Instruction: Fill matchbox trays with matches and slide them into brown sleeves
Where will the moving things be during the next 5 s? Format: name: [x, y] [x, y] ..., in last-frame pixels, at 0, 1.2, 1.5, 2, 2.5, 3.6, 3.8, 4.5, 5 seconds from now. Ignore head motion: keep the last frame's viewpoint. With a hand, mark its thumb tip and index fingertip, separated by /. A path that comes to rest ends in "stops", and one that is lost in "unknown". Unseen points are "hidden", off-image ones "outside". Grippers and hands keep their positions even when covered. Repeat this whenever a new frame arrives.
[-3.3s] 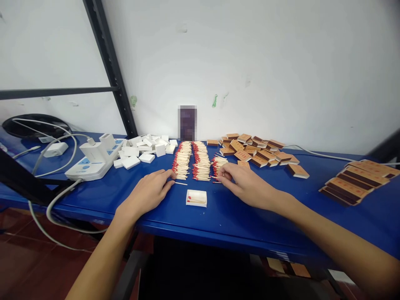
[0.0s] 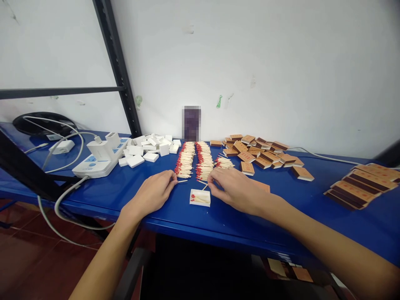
white matchbox tray: [200, 197] [205, 201] [212, 202] stops
left hand: [176, 180]/[174, 185] [205, 203]/[212, 198] [212, 209]/[220, 205] [203, 180]/[202, 179] [206, 183]/[202, 185] [205, 179]/[203, 179] [204, 179]/[200, 180] [212, 189]/[210, 190] [203, 177]/[200, 178]
right hand: [212, 184]/[214, 189] [244, 177]/[236, 182] [235, 180]/[231, 182] [220, 187]/[215, 187] [233, 182]/[233, 186] [231, 181]/[234, 186] [230, 184]/[233, 189] [231, 178]/[232, 182] [229, 178]/[230, 183]

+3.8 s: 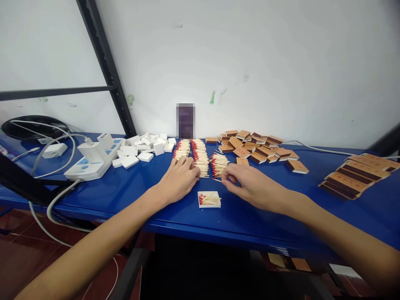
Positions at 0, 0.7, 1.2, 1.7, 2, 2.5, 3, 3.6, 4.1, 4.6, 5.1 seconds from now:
left hand: [198, 177]/[195, 178] [206, 187]/[204, 187] [197, 176]/[195, 176] [194, 173]/[193, 175] [199, 184]/[199, 185] [197, 176]/[194, 178] [196, 175]/[194, 177] [198, 174]/[195, 177] [198, 178]/[194, 177] [208, 190]/[204, 193] [212, 208]/[209, 200]
right hand: [224, 181]/[227, 186] [225, 175]/[227, 179] [224, 175]/[225, 180] [219, 178]/[226, 184] [223, 175]/[225, 181] [225, 175]/[228, 180] [216, 194]/[219, 198] [225, 176]/[228, 181] [219, 196]/[222, 199] [220, 209]/[211, 186] [216, 210]/[212, 198]

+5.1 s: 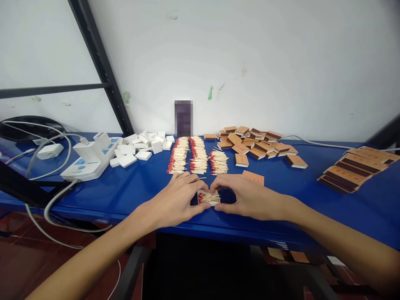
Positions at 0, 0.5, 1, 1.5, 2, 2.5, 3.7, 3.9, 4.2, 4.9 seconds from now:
left hand: [212, 205]/[208, 198] [211, 207]/[209, 199] [206, 200]/[211, 201] [205, 197]/[212, 197] [206, 208]/[210, 197] [207, 207]/[207, 199] [204, 189]/[202, 192] [200, 182]/[199, 185] [192, 174]/[191, 176] [199, 178]/[196, 182]
right hand: [215, 207]/[211, 196] [214, 197]/[213, 198] [213, 198]/[214, 205] [213, 197]/[215, 208] [212, 195]/[213, 201] [211, 205]/[212, 201] [227, 173]/[230, 178] [223, 186]/[226, 192] [222, 179]/[225, 184] [223, 177]/[227, 182]

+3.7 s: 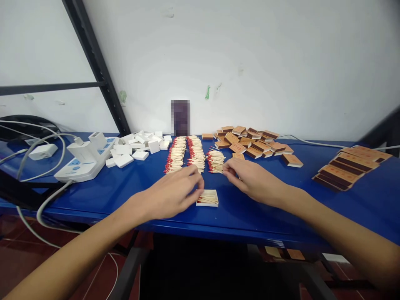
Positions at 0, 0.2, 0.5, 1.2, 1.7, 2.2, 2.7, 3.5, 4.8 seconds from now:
red-tipped match: hidden hidden hidden [214, 179] [206, 188] hidden hidden hidden hidden
left hand: [202, 189]/[199, 192] [198, 183]/[197, 186] [189, 175]/[189, 176] [197, 179]/[193, 182] [193, 176]/[192, 179] [192, 175]/[188, 178] [205, 191]/[201, 194] [194, 173]/[190, 176] [202, 182]/[198, 186]
right hand: [225, 173]/[227, 178] [220, 187]/[224, 192] [220, 179]/[222, 184] [221, 177]/[224, 182] [216, 189]/[221, 195] [224, 172]/[225, 175] [223, 176]/[225, 180] [222, 177]/[223, 179] [219, 174]/[222, 179]

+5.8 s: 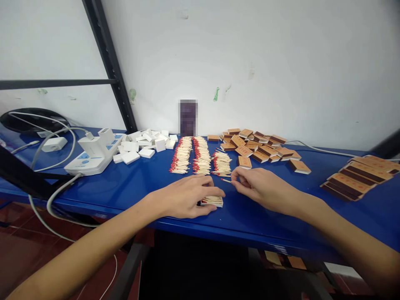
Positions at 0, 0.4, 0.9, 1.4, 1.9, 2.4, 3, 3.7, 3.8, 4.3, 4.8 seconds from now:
red-tipped match: [226, 181] [220, 187] hidden hidden hidden hidden hidden hidden hidden hidden hidden
red-tipped match: hidden hidden hidden hidden [220, 176] [217, 186] [220, 190] [225, 184] [224, 185] [208, 184] hidden
left hand: [215, 208]/[226, 197] [208, 197]/[211, 185] [196, 174]/[194, 176] [196, 174]/[192, 177] [210, 192]/[207, 195] [213, 203]/[212, 189] [211, 207]/[215, 194] [207, 205]/[220, 191] [208, 205]/[219, 191] [202, 178]/[203, 179] [206, 183]/[202, 188]
right hand: [233, 182]/[236, 186] [228, 190]/[231, 195] [232, 173]/[231, 175] [227, 175]/[229, 179] [227, 178]/[230, 183] [226, 188]/[229, 192] [229, 192]/[235, 196] [232, 187]/[239, 192] [231, 187]/[238, 193] [217, 187]/[219, 190] [228, 175]/[229, 179]

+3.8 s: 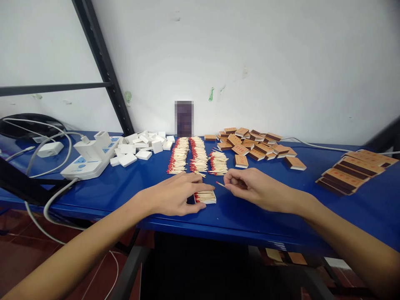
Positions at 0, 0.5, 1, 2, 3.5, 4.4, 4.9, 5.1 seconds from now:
brown matchbox sleeve: [253, 176] [253, 176] [253, 176] [253, 176] [253, 176] [253, 176] [245, 188] [231, 208]
red-tipped match: [221, 184] [205, 184] hidden hidden hidden hidden hidden hidden
left hand: [205, 205]/[217, 191] [199, 178]/[200, 179] [203, 183]/[199, 188] [208, 182]/[207, 183] [200, 186]/[197, 190] [206, 206]/[208, 189] [206, 211]/[206, 195] [206, 213]/[207, 193]
right hand: [228, 187]/[235, 192] [214, 187]/[217, 190] [226, 175]/[227, 178] [226, 174]/[228, 178] [213, 191]/[220, 194] [221, 205]/[210, 193] [254, 196]/[249, 191] [244, 216]/[239, 206]

